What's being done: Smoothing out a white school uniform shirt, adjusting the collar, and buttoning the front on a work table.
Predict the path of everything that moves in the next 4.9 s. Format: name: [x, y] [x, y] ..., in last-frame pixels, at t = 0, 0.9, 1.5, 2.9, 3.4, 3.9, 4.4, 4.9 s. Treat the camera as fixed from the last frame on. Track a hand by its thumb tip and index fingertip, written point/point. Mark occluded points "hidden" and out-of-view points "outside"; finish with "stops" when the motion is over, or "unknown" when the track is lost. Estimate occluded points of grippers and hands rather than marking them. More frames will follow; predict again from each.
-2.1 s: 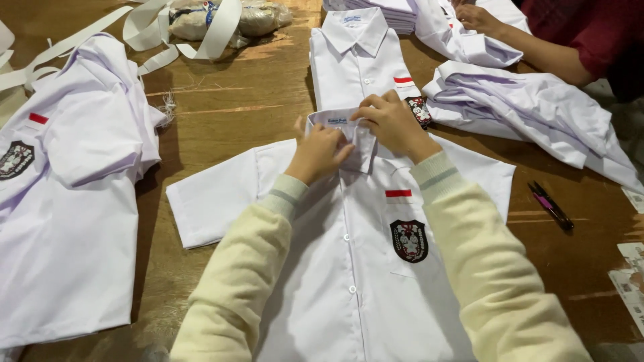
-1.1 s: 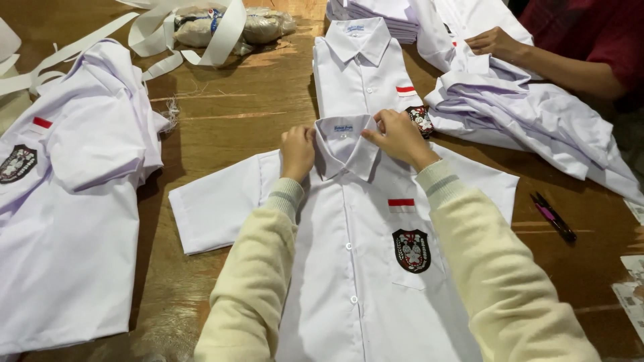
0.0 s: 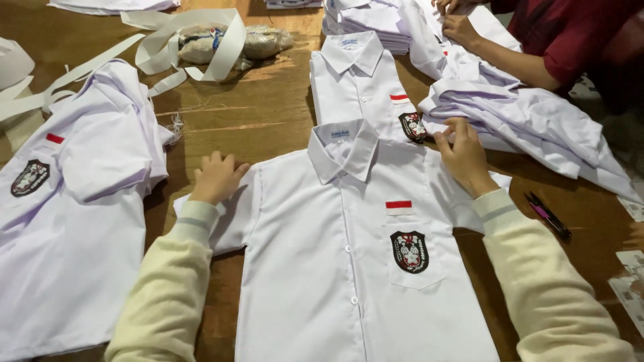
left hand: [249, 163]/[235, 168] [237, 125]/[223, 125] [347, 271]/[340, 236] [344, 200]/[339, 199] stops
right hand: [437, 134]/[446, 124] [452, 115]/[464, 117] [352, 270]/[366, 272] [352, 200]/[354, 197] [354, 204]/[354, 197] [353, 203]/[353, 197] [351, 197]/[351, 197] [347, 204]/[349, 200]

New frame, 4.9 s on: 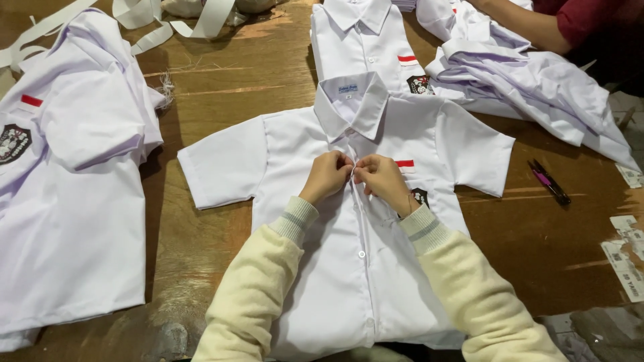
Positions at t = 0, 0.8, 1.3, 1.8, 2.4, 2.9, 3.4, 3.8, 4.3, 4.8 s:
left hand: [352, 166]/[350, 166] [354, 168]/[352, 168] [354, 168]/[351, 168] [353, 168]/[351, 167] [361, 165]/[352, 169] [350, 165]/[345, 164] [344, 169]/[336, 155] [345, 166]/[334, 156] [349, 168]/[337, 156] [331, 146]/[332, 138]
right hand: [356, 172]/[357, 168] [360, 172]/[360, 168] [361, 172]/[359, 168] [359, 173]/[359, 168] [357, 172]/[356, 169] [353, 177]/[357, 172] [356, 171]/[356, 168] [357, 171]/[358, 170] [358, 166]/[359, 170] [349, 187]/[364, 174]

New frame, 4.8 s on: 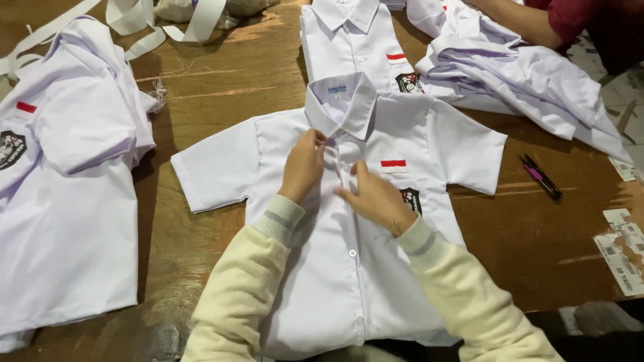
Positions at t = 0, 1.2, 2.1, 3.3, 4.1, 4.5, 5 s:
white short-sleeved school shirt: [349, 219] [353, 218] [351, 220] [353, 224] [349, 224] [355, 231] [360, 234]
left hand: [320, 147]/[322, 139] [355, 163]/[356, 151] [333, 146]/[344, 141] [317, 194]/[321, 178] [262, 353]/[248, 336] outside/[271, 355] [232, 267]/[235, 256]
right hand: [337, 187]/[353, 174] [340, 264]/[337, 224] [374, 290]/[366, 248] [480, 312]/[494, 299] [473, 324]/[459, 320] [497, 321]/[486, 311] [513, 236]/[515, 215]

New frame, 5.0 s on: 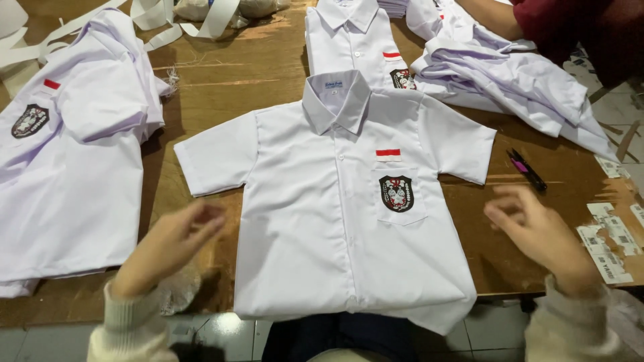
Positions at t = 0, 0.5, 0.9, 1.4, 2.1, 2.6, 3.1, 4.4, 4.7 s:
white short-sleeved school shirt: [345, 206] [345, 209] [348, 192] [352, 173] stops
left hand: [222, 226]/[227, 219] [277, 127]/[259, 112] [273, 96]/[262, 88] [287, 102]/[279, 81] [342, 159]/[338, 150] [345, 152]/[341, 154] stops
right hand: [488, 210]/[493, 194] [413, 110]/[427, 92] [434, 74]/[451, 73] [410, 77]/[422, 48] [346, 151]/[354, 151] [355, 149]/[352, 148] [353, 151]/[353, 148] [357, 149]/[354, 141] [350, 152]/[357, 137]

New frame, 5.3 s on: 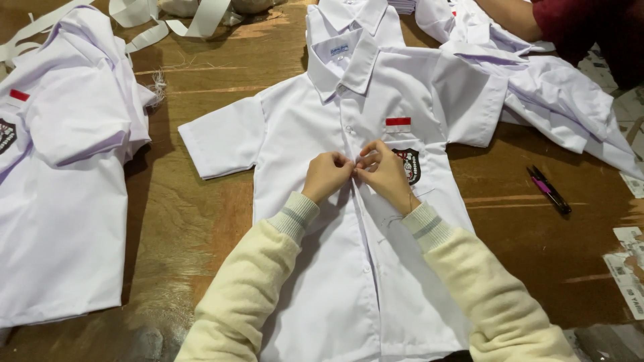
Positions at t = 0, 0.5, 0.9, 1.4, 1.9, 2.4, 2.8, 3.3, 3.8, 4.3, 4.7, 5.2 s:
left hand: [355, 164]/[351, 168] [352, 162]/[347, 166] [348, 162]/[344, 165] [351, 161]/[347, 165] [350, 163]/[345, 164] [349, 165]/[338, 157] [349, 168]/[340, 159] [349, 169]/[341, 157] [351, 172]/[344, 154] [342, 159]/[341, 140] [342, 158]/[342, 135] [344, 161]/[343, 135]
right hand: [354, 173]/[359, 156] [354, 173]/[362, 157] [351, 170]/[360, 160] [353, 174]/[357, 162] [353, 174]/[357, 163] [353, 167]/[357, 162] [355, 167]/[358, 160] [356, 165]/[358, 160] [350, 172]/[359, 166] [356, 194]/[360, 179] [357, 231]/[356, 193] [357, 295]/[353, 236]

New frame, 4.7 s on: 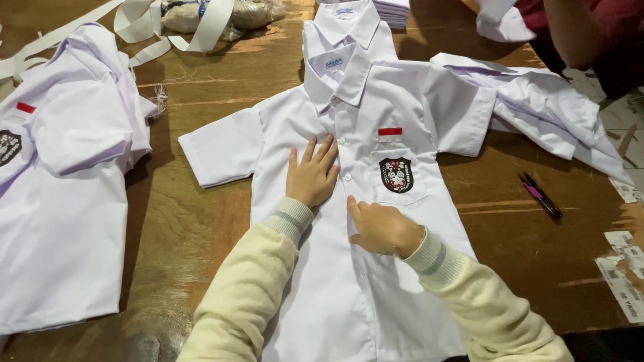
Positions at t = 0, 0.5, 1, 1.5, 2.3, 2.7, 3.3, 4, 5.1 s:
left hand: [338, 166]/[337, 144] [339, 169]/[339, 144] [339, 169]/[338, 146] [337, 168]/[337, 147] [338, 168]/[337, 147] [335, 164]/[337, 146] [336, 166]/[335, 145] [339, 201]/[335, 196] [351, 225]/[348, 219]
right hand: [353, 238]/[352, 200] [353, 301]/[349, 242] [359, 346]/[356, 334] [362, 352]/[361, 355] [374, 339]/[373, 353] outside/[362, 350] outside [372, 257]/[372, 245] [365, 221]/[365, 220]

